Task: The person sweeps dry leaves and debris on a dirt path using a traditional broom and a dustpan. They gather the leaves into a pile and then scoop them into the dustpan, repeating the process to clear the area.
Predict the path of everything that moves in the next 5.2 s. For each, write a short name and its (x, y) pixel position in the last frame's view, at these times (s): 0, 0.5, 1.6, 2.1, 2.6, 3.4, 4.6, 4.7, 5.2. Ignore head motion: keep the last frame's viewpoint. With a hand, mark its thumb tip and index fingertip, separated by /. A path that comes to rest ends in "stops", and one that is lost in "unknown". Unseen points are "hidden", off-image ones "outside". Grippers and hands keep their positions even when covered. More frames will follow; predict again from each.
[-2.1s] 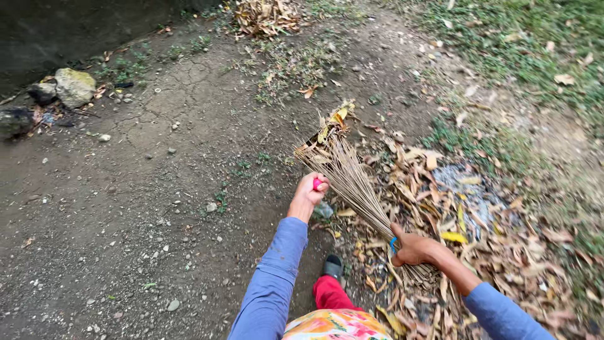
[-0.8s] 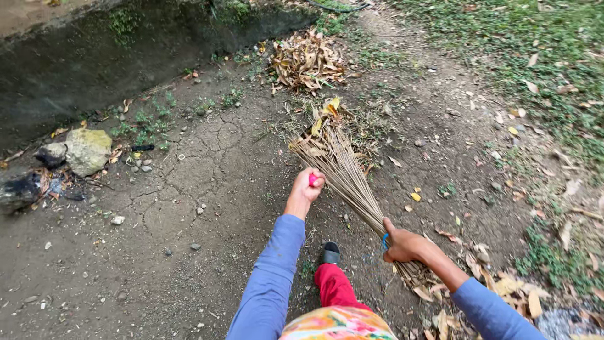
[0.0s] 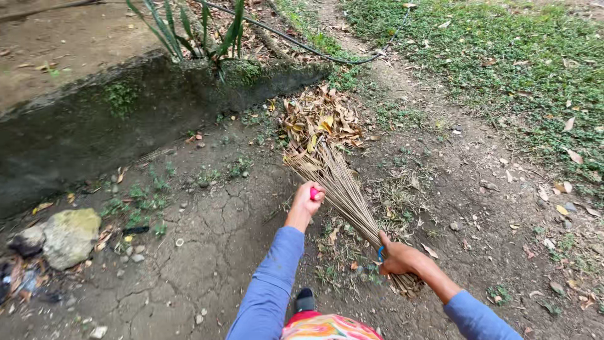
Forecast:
stick broom with blue binding: (352, 212) (338, 147) (339, 130) (338, 137) (329, 153) (338, 165) outside outside outside
metal dustpan with pink-tipped handle: (311, 165) (302, 112) (291, 58) (311, 82) (310, 85) (300, 55) (457, 303) (469, 337) outside
small bunch of dry leaves: (317, 135) (312, 106) (314, 130) stops
left hand: (317, 183)/(315, 184) (322, 134)/(317, 133) (303, 133)/(294, 117) (312, 134)/(310, 130) (294, 150)/(293, 139) (317, 122)/(309, 116) (436, 292)/(433, 290) (446, 317)/(443, 316) outside
right hand: (385, 269)/(384, 227) (358, 195)/(364, 169) (340, 164)/(340, 163) (328, 175)/(336, 167) (320, 194)/(336, 185) (329, 195)/(335, 192) outside outside outside

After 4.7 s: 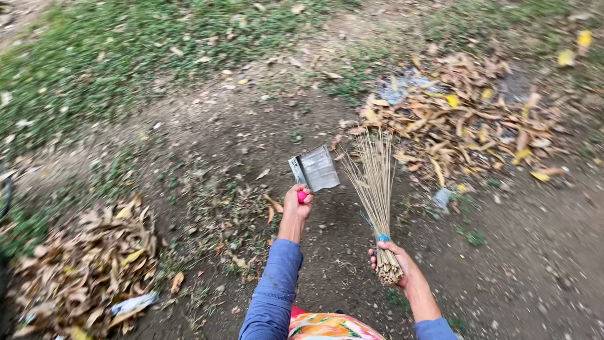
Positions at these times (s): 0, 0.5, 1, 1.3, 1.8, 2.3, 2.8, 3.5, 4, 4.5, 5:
stick broom with blue binding: (378, 206) (444, 203) (507, 173) (553, 162) outside outside outside outside outside outside (603, 114)
metal dustpan with pink-tipped handle: (315, 171) (396, 154) (442, 138) (480, 134) (542, 120) (548, 114) (552, 114) (565, 108) (564, 108) (561, 108) (529, 108)
wide pile of brown and yellow leaves: (458, 115) (458, 115) (458, 115) (458, 115) (458, 115) (458, 115) (458, 115) (458, 115) (542, 71) (546, 69) (541, 63)
left hand: (303, 184)/(302, 185) (373, 163)/(371, 165) (433, 130)/(431, 129) (472, 119)/(471, 119) (529, 105)/(526, 107) (548, 91)/(550, 93) (567, 94)/(555, 101) (586, 96)/(569, 98) (582, 99)/(564, 102) (578, 100)/(565, 97) (534, 90)/(524, 90)
right hand: (381, 245)/(378, 246) (435, 242)/(436, 241) (486, 208)/(489, 205) (532, 194)/(532, 194) outside outside outside outside outside outside outside

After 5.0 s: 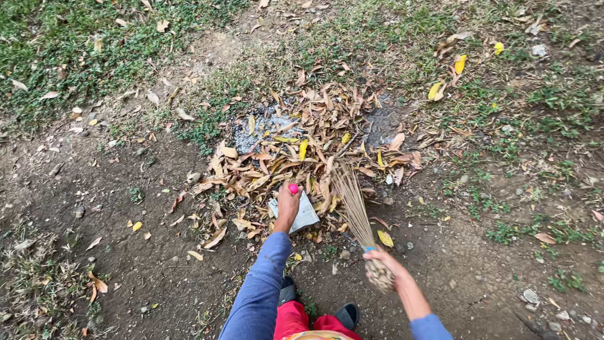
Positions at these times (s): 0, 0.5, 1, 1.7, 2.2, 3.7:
stick broom with blue binding: (361, 227) (377, 213) (304, 229) (385, 178) (404, 116) (391, 134)
metal dustpan with pink-tipped handle: (295, 211) (258, 199) (256, 199) (294, 192) (315, 183) (314, 181)
wide pile of brown and yellow leaves: (302, 159) (292, 153) (279, 155) (287, 149) (302, 143) (294, 140)
left hand: (302, 188)/(294, 185) (277, 181)/(266, 177) (273, 182)/(264, 180) (289, 153)/(281, 156) (315, 156)/(306, 161) (310, 157)/(303, 162)
right hand: (365, 255)/(366, 249) (362, 236)/(367, 226) (309, 267)/(321, 243) (416, 215)/(409, 198) (416, 144)/(412, 135) (401, 156)/(397, 155)

